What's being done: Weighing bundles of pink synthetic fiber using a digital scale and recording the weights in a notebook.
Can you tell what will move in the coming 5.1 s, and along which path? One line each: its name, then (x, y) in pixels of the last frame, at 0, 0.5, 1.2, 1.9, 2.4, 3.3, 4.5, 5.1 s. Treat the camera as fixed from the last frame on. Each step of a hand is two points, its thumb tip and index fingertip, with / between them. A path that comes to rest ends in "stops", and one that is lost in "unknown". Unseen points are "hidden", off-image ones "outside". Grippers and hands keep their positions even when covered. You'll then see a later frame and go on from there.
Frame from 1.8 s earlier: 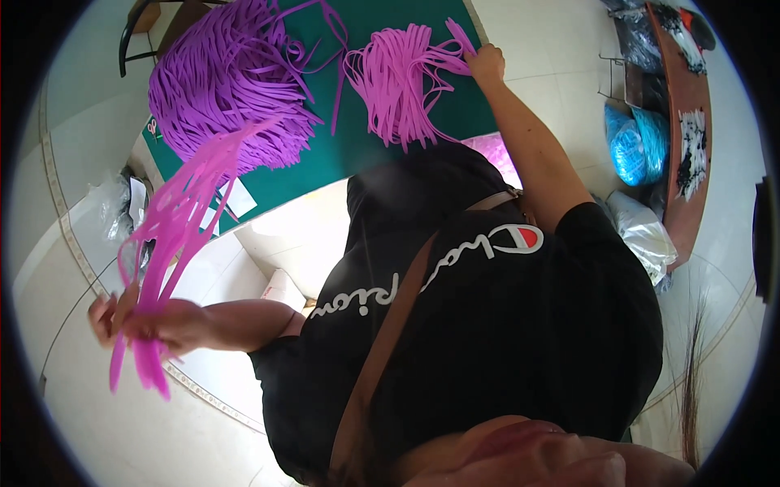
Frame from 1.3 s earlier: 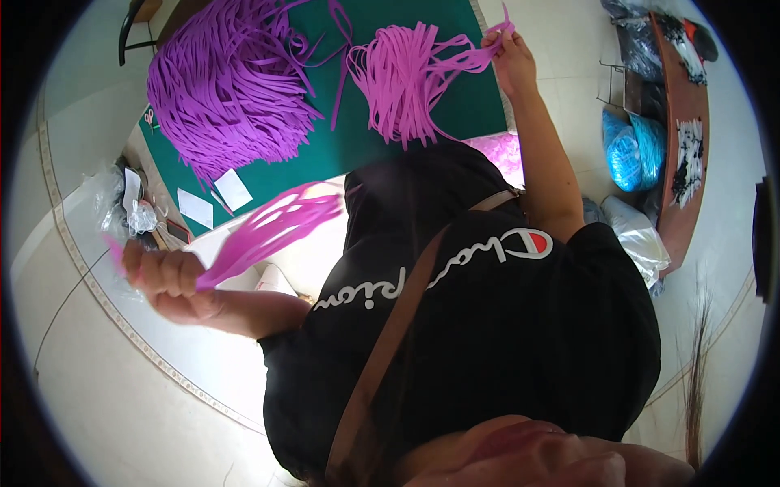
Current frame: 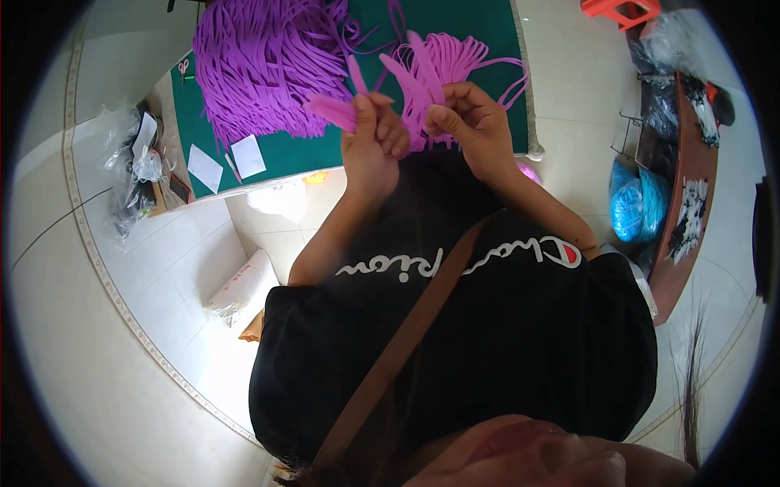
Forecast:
bundle of pink fiber strips: (372, 119) (374, 123) (354, 140) (371, 150) (280, 196) (390, 210) (398, 185) (369, 320)
loose pile of pink fiber strips: (445, 71) (439, 72) (436, 81) (436, 81) (436, 81) (420, 97) (405, 113) (422, 92)
left hand: (355, 98)/(387, 106) (363, 98)/(384, 101) (328, 123)/(340, 115) (378, 135)/(391, 123) (191, 215)/(207, 233) (368, 190)/(376, 184) (406, 166)/(416, 154) (376, 388)/(373, 392)
right hand: (441, 105)/(430, 101) (442, 102)/(432, 100) (475, 121)/(478, 111) (421, 147)/(416, 145) (462, 103)/(446, 93) (455, 87)/(452, 84) (434, 158)/(430, 157) (438, 93)/(435, 89)

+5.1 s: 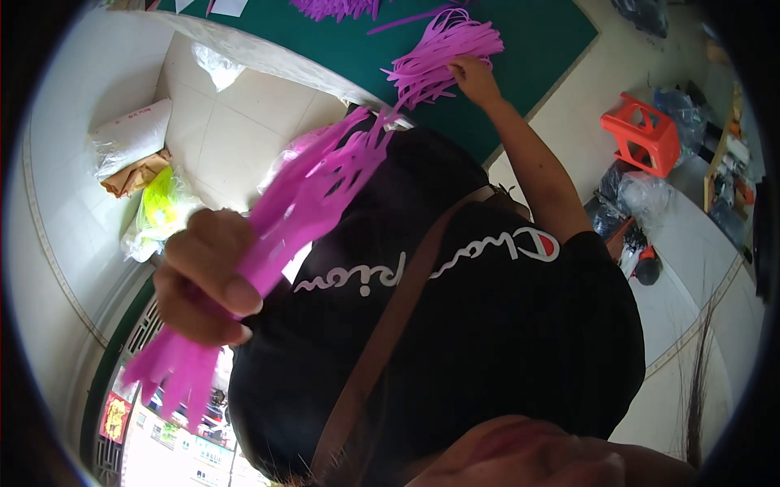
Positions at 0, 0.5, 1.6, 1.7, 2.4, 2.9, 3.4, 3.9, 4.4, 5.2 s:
bundle of pink fiber strips: (271, 237) (228, 211) (370, 119) (372, 119) (378, 108) (303, 138) (180, 209) (217, 203) (266, 172) (259, 171)
left hand: (245, 340)/(237, 343) (128, 248)/(139, 256) (384, 88)/(403, 85) (385, 88)/(403, 83) (402, 105)/(406, 71) (317, 109)/(353, 116) (112, 297)/(147, 252) (111, 213)/(127, 227) (204, 114)/(217, 119) (199, 117)/(211, 120)
right hand: (452, 66)/(452, 62) (427, 84)/(422, 76) (410, 102)/(409, 94) (408, 108)/(409, 100) (416, 92)/(412, 91) (457, 62)/(456, 57) (458, 73)/(456, 65) (412, 65)/(408, 59) (428, 39)/(426, 32) (465, 44)/(449, 26)

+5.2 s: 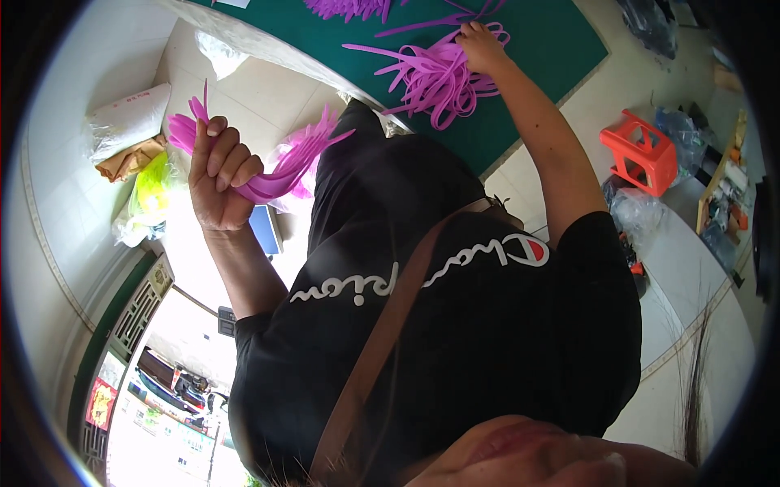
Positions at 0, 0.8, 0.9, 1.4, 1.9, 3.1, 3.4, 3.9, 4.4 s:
bundle of pink fiber strips: (258, 185) (267, 177) (269, 177) (279, 182) (278, 161) (289, 144) (285, 138) (285, 143) (282, 154)
loose pile of pink fiber strips: (445, 75) (464, 69) (469, 69) (464, 66) (469, 67) (468, 70) (471, 72) (470, 69) (468, 65)
left hand: (198, 125)/(211, 131) (214, 118)/(224, 124) unknown
right hand: (474, 55)/(459, 35) (525, 43)/(522, 46) (527, 50)/(532, 53) (555, 34)/(560, 36) (559, 24)/(564, 40) (547, 15)/(553, 19) (587, 49)/(583, 50) (551, 34)/(555, 43) outside

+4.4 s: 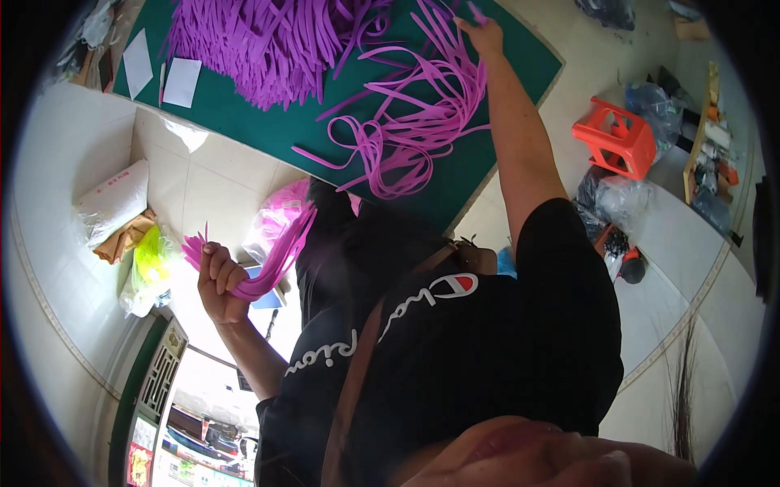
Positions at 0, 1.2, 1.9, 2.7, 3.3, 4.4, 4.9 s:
bundle of pink fiber strips: (256, 286) (251, 287) (243, 291) (264, 306) (299, 332) (244, 350) (250, 348)
loose pile of pink fiber strips: (417, 119) (415, 119) (426, 124) (351, 339) (351, 339) (414, 139) (407, 123)
left hand: (203, 249)/(205, 251) (199, 252)/(199, 255) (189, 260)/(190, 265) (261, 307)/(290, 267) (353, 362)/(339, 330) (181, 342)/(194, 357) (190, 332)/(202, 349)
right hand: (468, 18)/(482, 19) (456, 20)/(461, 28) (576, 74)/(559, 76) (312, 312)/(315, 317) (302, 330)/(286, 309) (428, 134)/(432, 127) (338, 146)/(341, 140)

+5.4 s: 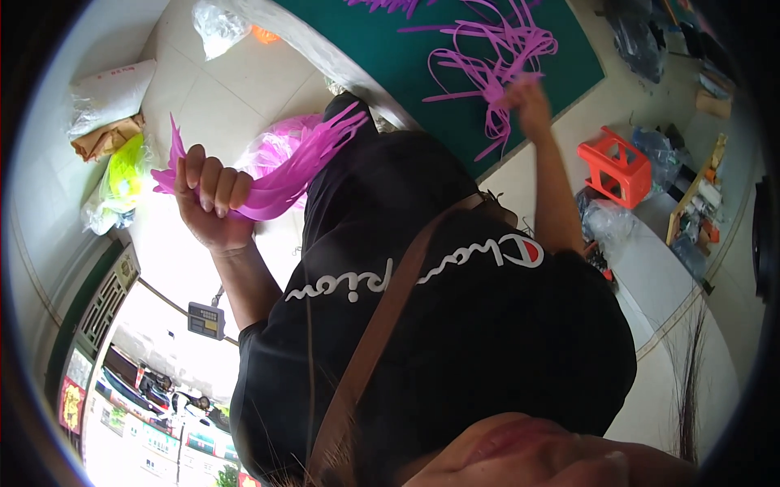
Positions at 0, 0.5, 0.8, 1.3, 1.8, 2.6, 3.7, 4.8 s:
bundle of pink fiber strips: (268, 195) (275, 179) (330, 115) (384, 130) (294, 172) (262, 195) (342, 113) (411, 114)
loose pile of pink fiber strips: (497, 67) (545, 74) (545, 74) (545, 74) (509, 63) (506, 59) (537, 57) (537, 57)
left hand: (182, 157)/(190, 184) (191, 125)/(200, 154) (334, 90)/(368, 92) (407, 133)/(411, 120) (309, 165)/(311, 145) (169, 195)/(180, 196) (352, 82)/(385, 86) (426, 125)/(432, 125)
right hand: (521, 80)/(516, 87) (690, 188)/(673, 187) (520, 153)/(493, 136) (453, 88)/(430, 84) (462, 76)/(464, 68) (435, 78)/(437, 66) (627, 166)/(601, 183) (443, 88)/(423, 82)

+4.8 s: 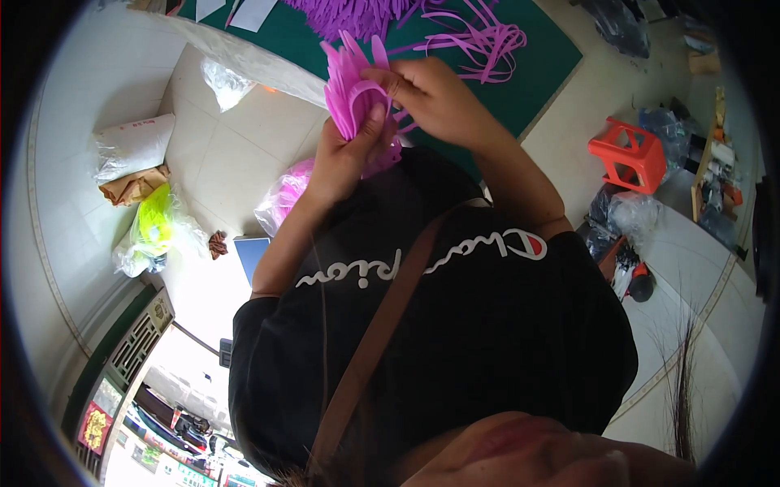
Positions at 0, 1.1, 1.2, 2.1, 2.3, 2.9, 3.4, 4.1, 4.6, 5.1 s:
bundle of pink fiber strips: (362, 107) (264, 172) (264, 171) (300, 129) (330, 103) (296, 157) (256, 141) (275, 115) (265, 133) (322, 137)
loose pile of pink fiber strips: (485, 43) (485, 43) (485, 43) (485, 43) (485, 43) (477, 42) (472, 70) (465, 69) (479, 59) (479, 59)
left hand: (376, 113)/(385, 114) (225, 156)/(240, 155) (229, 156)/(244, 154) (264, 98)/(291, 105) (328, 92)/(344, 88) (288, 147)/(303, 161) (199, 139)/(219, 151) (213, 96)/(231, 104) (232, 106)/(255, 111) (328, 124)/(356, 112)
right hand: (381, 78)/(368, 80) (408, 113)/(411, 103) (415, 107)/(419, 97) (542, 92)/(514, 97) (360, 104)/(329, 77) (457, 38)/(456, 25) (489, 27)/(495, 27) (471, 26)/(478, 31) (629, 69)/(597, 62) (356, 119)/(355, 153)

